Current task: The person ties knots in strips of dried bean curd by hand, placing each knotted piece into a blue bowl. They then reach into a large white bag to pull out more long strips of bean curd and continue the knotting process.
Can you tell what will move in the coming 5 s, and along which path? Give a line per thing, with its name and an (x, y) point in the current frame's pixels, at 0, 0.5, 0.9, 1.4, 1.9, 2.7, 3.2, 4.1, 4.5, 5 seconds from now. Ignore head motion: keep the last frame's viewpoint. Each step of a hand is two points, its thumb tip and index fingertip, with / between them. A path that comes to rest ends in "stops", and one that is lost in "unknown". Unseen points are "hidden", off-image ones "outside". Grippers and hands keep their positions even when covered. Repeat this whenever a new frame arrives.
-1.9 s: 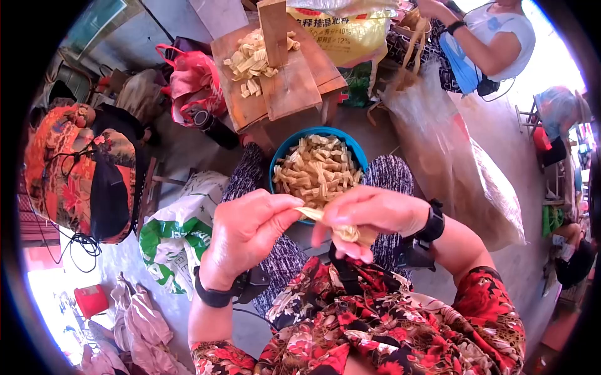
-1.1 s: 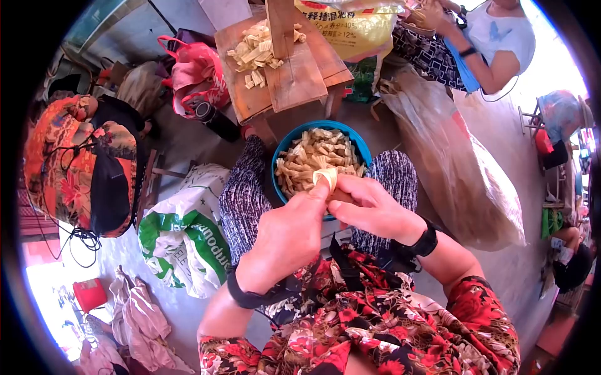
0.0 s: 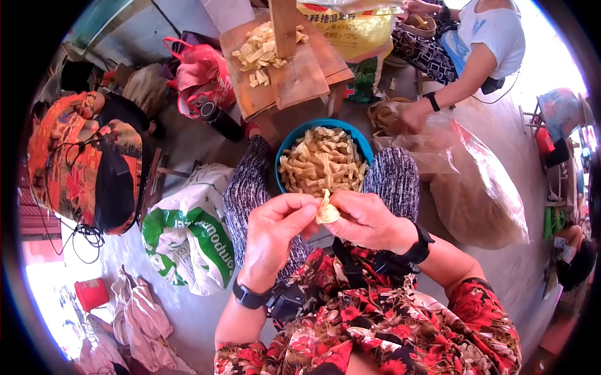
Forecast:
short dried bean curd strip: (327, 210) (323, 211) (319, 214) (312, 214) (321, 186) (303, 95) (312, 106) hidden hidden hidden
small bean curd end piece: hidden hidden hidden hidden hidden hidden (292, 106) hidden hidden (230, 234)
left hand: (311, 207)/(315, 200) (312, 217)/(304, 204) (313, 223)/(312, 202) (311, 218)/(307, 228) (284, 168)/(307, 181) (287, 99)/(285, 108) (284, 113)/(281, 101) (266, 225)/(262, 217) (280, 225)/(277, 218) (226, 225)/(231, 223)
right hand: (325, 223)/(328, 216) (323, 228)/(334, 221) (326, 232)/(336, 224) (327, 228)/(336, 216) (348, 190)/(354, 182) (317, 95)/(325, 100) (318, 105)/(333, 109) (321, 177)/(326, 177) (330, 181)/(340, 176) (311, 182)/(318, 180)

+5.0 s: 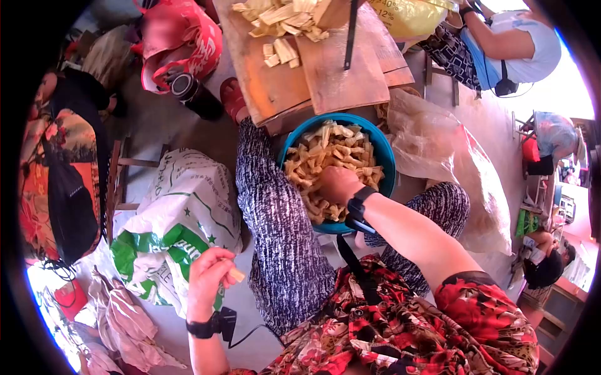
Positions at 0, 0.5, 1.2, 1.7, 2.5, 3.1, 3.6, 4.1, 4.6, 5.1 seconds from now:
large translucent white bag: (453, 161) (453, 161) (449, 169) (447, 177) (445, 172) (453, 170) (455, 168) (458, 166) (456, 164) (453, 164)
bundle of long bean curd strips: hidden hidden hidden (432, 119) (432, 119) (432, 119) (432, 119) (418, 136) (416, 139) (400, 138)
left hand: (227, 263)/(232, 259) (359, 206)/(359, 180) (338, 191)/(345, 173) (336, 189)/(344, 172) (445, 161)/(441, 154) (455, 183)/(455, 183) (454, 183)/(463, 180) (447, 196)/(454, 194) (437, 206)/(444, 204) (429, 207)/(430, 207)
right hand: (320, 190)/(327, 184) (349, 201)/(355, 201) (383, 125)/(380, 113) (454, 141)/(456, 143) (450, 150)/(448, 135) (475, 150)/(471, 136) (462, 146)/(462, 143) (431, 136)/(431, 133) (428, 137)/(431, 134) (406, 151)/(410, 149)

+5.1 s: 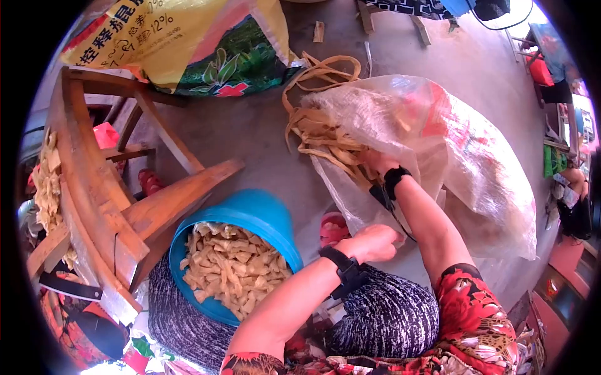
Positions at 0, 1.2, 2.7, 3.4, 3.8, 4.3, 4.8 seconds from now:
large translucent white bag: (437, 150) (435, 229) hidden hidden hidden hidden hidden
bundle of long bean curd strips: (336, 145) (317, 349) hidden hidden hidden hidden hidden
left hand: (392, 249)/(399, 240) (381, 282)/(392, 255) unknown
right hand: (357, 155)/(366, 145) (497, 231)/(464, 160) unknown

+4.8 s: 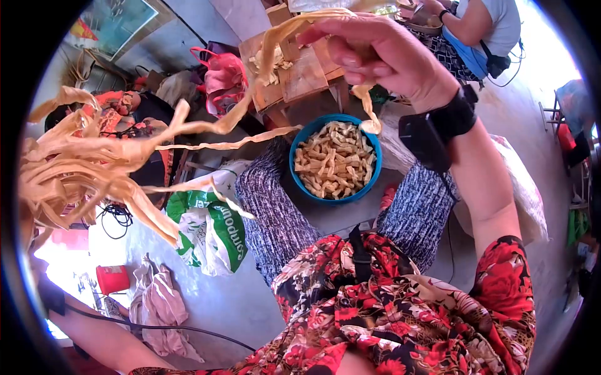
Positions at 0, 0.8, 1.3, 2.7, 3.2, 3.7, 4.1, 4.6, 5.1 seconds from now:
bundle of long bean curd strips: (80, 169) (209, 156) (277, 182) (279, 161) stops
long dried bean curd strip: (263, 61) (311, 116) (314, 129) (337, 240) (338, 234) (334, 232) (321, 193) (281, 179) (254, 178)
right hand: (329, 24)/(298, 42) (325, 131)/(333, 130) (315, 142)/(320, 142) (372, 260)/(374, 265) (383, 251)/(387, 254) (344, 228)/(347, 234) (379, 167)/(374, 175) (288, 167)/(290, 178) (262, 164)/(266, 176)

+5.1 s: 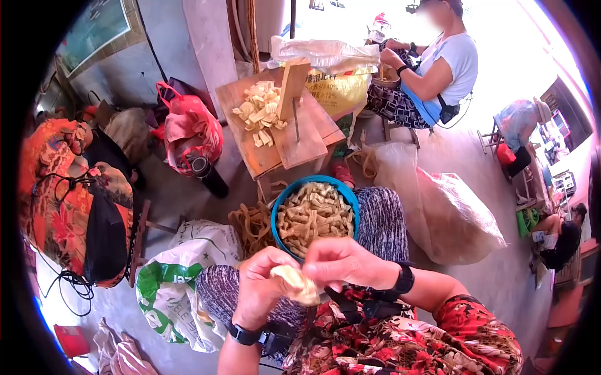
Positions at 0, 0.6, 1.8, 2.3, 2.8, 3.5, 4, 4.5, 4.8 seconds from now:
long dried bean curd strip: (297, 283) (355, 227) (335, 224) (297, 133) (308, 143) (340, 209) (346, 234) (337, 226) (337, 241)
left hand: (300, 281)/(294, 264) (348, 212)/(352, 206) (321, 227)/(322, 222) (287, 135)/(280, 144) (302, 138)/(301, 155) (325, 207)/(331, 207) (344, 225)/(339, 206) (329, 215)/(322, 199) (328, 226)/(346, 234)
right hand: (310, 270)/(309, 279) (374, 218)/(355, 193) (353, 220)/(361, 238) (314, 131)/(317, 131) (321, 152)/(320, 141) (357, 203)/(348, 203) (350, 213)/(351, 233) (348, 220)/(336, 196) (353, 225)/(334, 197)

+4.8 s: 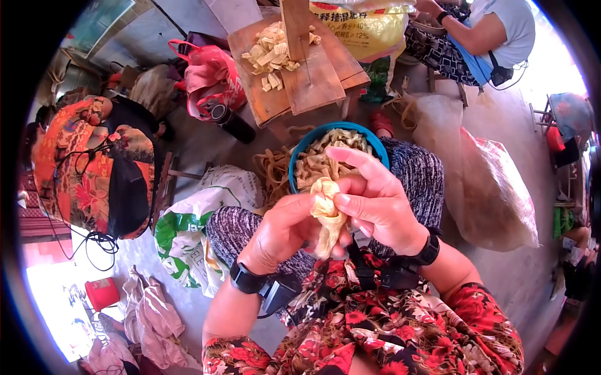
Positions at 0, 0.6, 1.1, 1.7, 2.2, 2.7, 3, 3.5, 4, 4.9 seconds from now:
long dried bean curd strip: (327, 211) (329, 209) (314, 178) (290, 77) (320, 140) (322, 170) (336, 172) (335, 156) (328, 153) (306, 76)
left hand: (318, 192)/(344, 202) (307, 216)/(310, 205) (299, 183)/(294, 171) (290, 76)/(282, 88) (304, 131)/(319, 141) (321, 158)/(318, 155) (321, 164)/(323, 146) (336, 166)/(342, 168) (326, 159)/(323, 156) (293, 82)/(290, 85)
right hand: (346, 196)/(331, 155) (374, 201)/(366, 223) (341, 174)/(353, 199) (333, 71)/(339, 73) (356, 122)/(352, 119) (339, 156)/(343, 147) (351, 164)/(342, 137) (347, 165)/(356, 179) (340, 140)/(336, 168) (325, 74)/(332, 79)

